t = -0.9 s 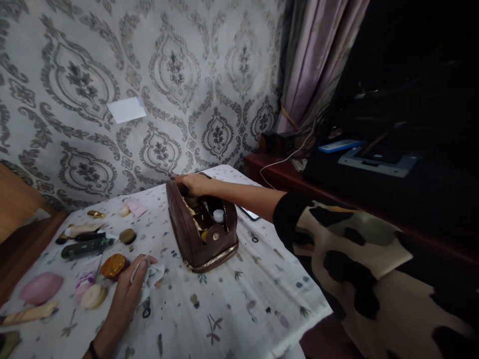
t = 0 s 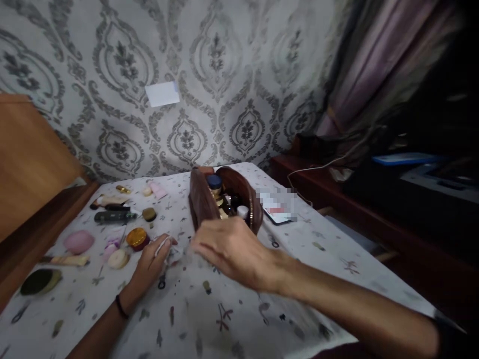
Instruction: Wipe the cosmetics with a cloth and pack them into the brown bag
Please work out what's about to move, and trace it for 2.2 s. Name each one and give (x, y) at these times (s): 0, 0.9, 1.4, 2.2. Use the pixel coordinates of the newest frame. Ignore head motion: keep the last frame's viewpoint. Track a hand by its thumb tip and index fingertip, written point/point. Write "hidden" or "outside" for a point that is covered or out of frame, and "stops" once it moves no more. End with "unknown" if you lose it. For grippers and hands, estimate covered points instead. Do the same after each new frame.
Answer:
white cloth: (171, 253) (135, 236) (73, 241) (75, 238)
left hand: (172, 240)/(175, 249) (138, 226)/(139, 233) (76, 240)/(68, 234) (82, 236)/(67, 236)
right hand: (190, 245)/(197, 256) (144, 248)/(148, 255) (147, 254)/(144, 249) (149, 264)/(145, 261)

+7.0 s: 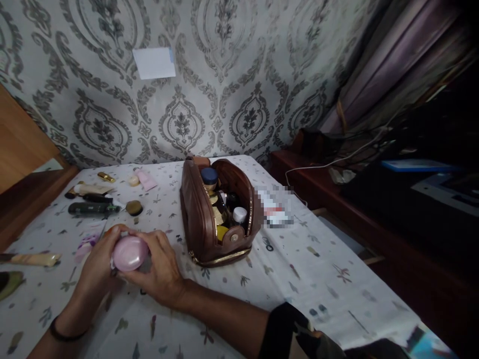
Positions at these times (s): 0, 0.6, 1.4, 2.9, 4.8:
white cloth: hidden (124, 234) (137, 261) (130, 285) hidden
round pink jar: (130, 254) (131, 257) hidden (139, 248) (145, 242)
right hand: (119, 273)/(129, 233) (121, 274)/(131, 238) (131, 264)/(131, 247) (128, 262)/(138, 227) (132, 255)/(146, 228)

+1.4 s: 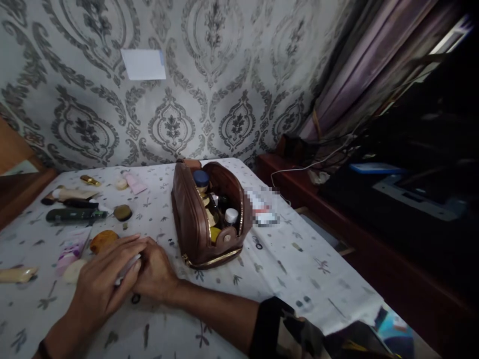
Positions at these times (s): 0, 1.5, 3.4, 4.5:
white cloth: (129, 268) (121, 294) hidden hidden
left hand: (136, 264)/(147, 248) (128, 244)/(127, 248) unknown
right hand: (121, 272)/(121, 254) (119, 270)/(129, 233) (122, 262)/(137, 233) (124, 260)/(136, 232)

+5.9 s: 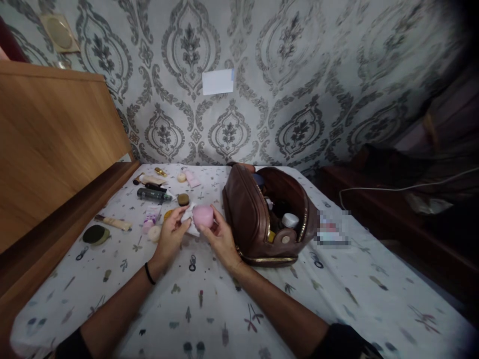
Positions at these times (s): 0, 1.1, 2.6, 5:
white cloth: (190, 219) (186, 225) (184, 228) (201, 246)
round pink jar: (203, 215) (198, 223) (195, 233) hidden
left hand: (191, 218)/(190, 207) (185, 214)/(186, 213) (189, 216)/(187, 220) (204, 228)/(208, 233)
right hand: (200, 224)/(207, 205) (192, 233)/(197, 218) (184, 247)/(189, 221) (260, 196)/(256, 187)

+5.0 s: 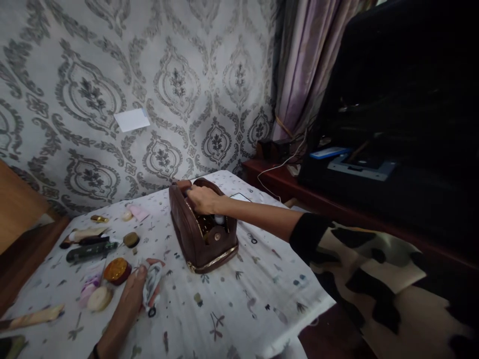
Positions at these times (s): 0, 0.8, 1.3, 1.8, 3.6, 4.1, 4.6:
white cloth: (152, 281) (155, 282) (155, 281) (156, 283) (198, 205) stops
left hand: (147, 262)/(161, 262) (156, 261)/(162, 271) (152, 262)/(164, 266) (154, 263)/(163, 267) (199, 216)/(193, 203) (194, 218)/(192, 211) (191, 216)/(192, 209)
right hand: (194, 208)/(189, 201) (196, 181)/(195, 182) (198, 191)/(204, 195) (202, 208)/(204, 206) (208, 209)/(210, 209) stops

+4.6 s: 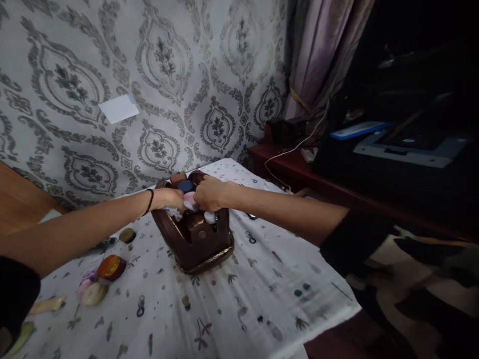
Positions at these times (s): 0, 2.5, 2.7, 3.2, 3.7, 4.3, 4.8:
white cloth: (186, 205) (131, 283) (75, 274) (105, 260) (122, 279) (128, 272) (113, 274)
red jar with gold lid: (112, 267) (112, 267) (112, 267) hidden hidden (143, 266) (130, 267)
left hand: (181, 214)/(181, 207) (132, 285)/(134, 282) (76, 267)/(78, 261) (115, 267)/(116, 259) (129, 281)/(135, 254) (139, 273)/(131, 251) (124, 274)/(118, 254)
right hand: (201, 206)/(202, 203) outside (99, 303)/(111, 321) (127, 279)/(122, 258) (121, 296)/(123, 278) (133, 284)/(136, 260) (119, 290)/(127, 258)

